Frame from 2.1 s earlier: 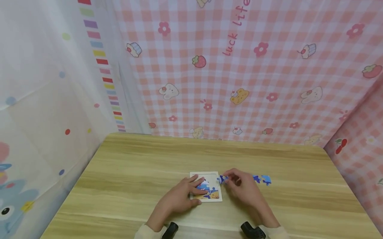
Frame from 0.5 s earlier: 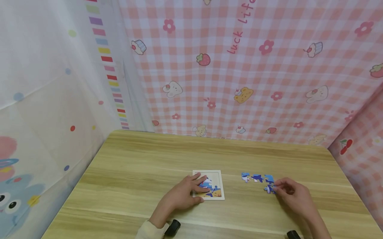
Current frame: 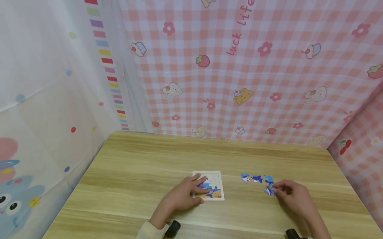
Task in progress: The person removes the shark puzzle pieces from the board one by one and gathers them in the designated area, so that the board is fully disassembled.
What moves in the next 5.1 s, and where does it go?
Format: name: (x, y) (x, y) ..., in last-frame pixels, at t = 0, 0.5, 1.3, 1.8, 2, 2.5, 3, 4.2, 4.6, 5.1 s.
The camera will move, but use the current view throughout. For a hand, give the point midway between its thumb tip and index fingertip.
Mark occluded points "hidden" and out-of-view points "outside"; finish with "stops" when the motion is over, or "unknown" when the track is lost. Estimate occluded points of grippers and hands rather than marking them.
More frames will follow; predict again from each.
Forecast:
white and light blue puzzle piece: (208, 185) (208, 185) (208, 185) (208, 185) (208, 185) (207, 185) (207, 185) (207, 184) (214, 183) (231, 182)
right hand: (269, 186) (267, 185) (239, 183) (222, 183) (217, 182) (206, 183) (206, 182) (207, 179) (213, 178) (230, 177)

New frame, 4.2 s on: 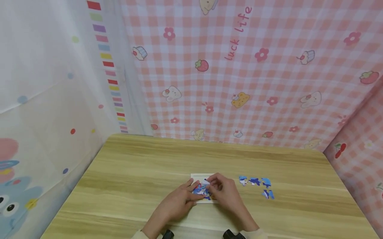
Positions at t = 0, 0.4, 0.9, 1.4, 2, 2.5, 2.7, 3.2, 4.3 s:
white and light blue puzzle piece: (205, 186) (212, 185) (229, 184) (245, 186) (255, 190) (255, 190) (255, 191) (256, 190) hidden
right hand: (206, 181) (212, 180) (228, 179) (244, 181) (253, 185) (253, 186) (254, 187) (253, 187) (248, 185)

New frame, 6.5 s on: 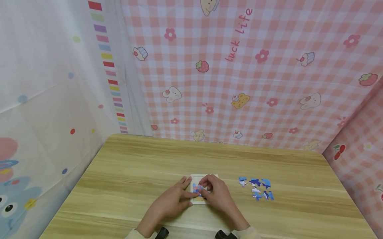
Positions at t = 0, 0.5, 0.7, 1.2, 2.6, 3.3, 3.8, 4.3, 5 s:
blue puzzle piece with red patch: (197, 189) (198, 188) (198, 188) (205, 185) (241, 188) (244, 191) stops
right hand: (199, 184) (199, 183) (200, 183) (207, 183) (241, 184) (244, 185) (243, 186) (238, 184) (221, 187)

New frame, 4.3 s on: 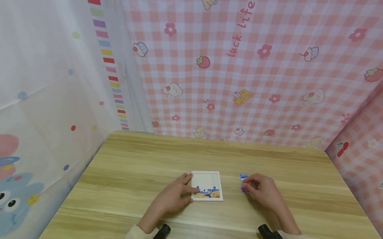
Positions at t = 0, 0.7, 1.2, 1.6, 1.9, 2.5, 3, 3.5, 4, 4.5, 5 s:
orange and blue corner puzzle piece: (215, 194) (215, 194) (215, 193) (215, 193) (215, 193) (215, 193) (219, 192) (229, 191) (242, 194) (256, 197) (268, 203)
right hand: (240, 182) (222, 184) (212, 188) (212, 189) (212, 188) (214, 187) (219, 187) (229, 186) (242, 188) (255, 192) (265, 195)

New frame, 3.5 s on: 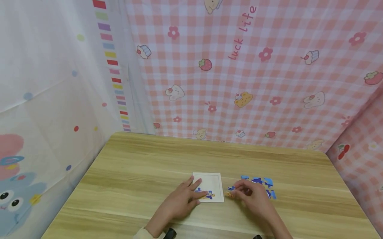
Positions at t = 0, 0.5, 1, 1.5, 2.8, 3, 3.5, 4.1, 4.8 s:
orange and blue corner puzzle piece: (230, 192) (244, 195) (257, 199) (270, 204) (274, 206) stops
right hand: (230, 188) (243, 189) (256, 194) (266, 197) (267, 197) (263, 195) (246, 192) (227, 191) (209, 190)

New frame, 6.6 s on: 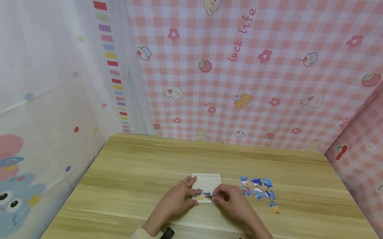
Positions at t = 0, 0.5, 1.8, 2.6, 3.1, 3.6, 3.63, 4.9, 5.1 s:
dark blue and yellow edge puzzle piece: (209, 195) (219, 195) (252, 199) (260, 203) (260, 204) stops
right hand: (210, 195) (220, 195) (252, 195) (259, 199) (259, 199) (256, 199) (256, 199) (212, 191) (207, 190)

